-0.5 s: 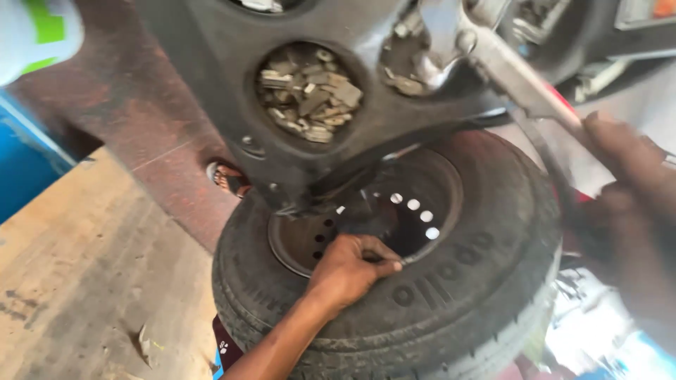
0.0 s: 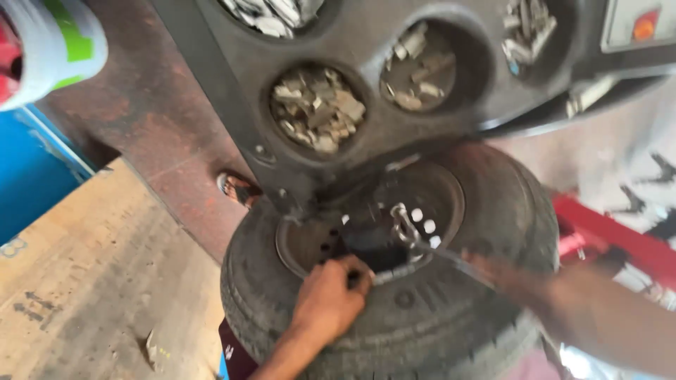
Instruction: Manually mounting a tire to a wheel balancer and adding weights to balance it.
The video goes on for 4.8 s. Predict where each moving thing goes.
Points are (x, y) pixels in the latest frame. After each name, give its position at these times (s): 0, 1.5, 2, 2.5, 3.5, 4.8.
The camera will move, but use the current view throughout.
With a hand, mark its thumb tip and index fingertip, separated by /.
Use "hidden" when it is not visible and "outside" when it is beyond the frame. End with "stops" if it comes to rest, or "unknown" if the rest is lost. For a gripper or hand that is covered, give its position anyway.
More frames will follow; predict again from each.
metal wheel weight pliers: (441, 253) outside stops
black tire on steel rim: (391, 264) (424, 292) stops
left hand: (369, 282)/(368, 277) (248, 349)/(252, 310) outside unknown

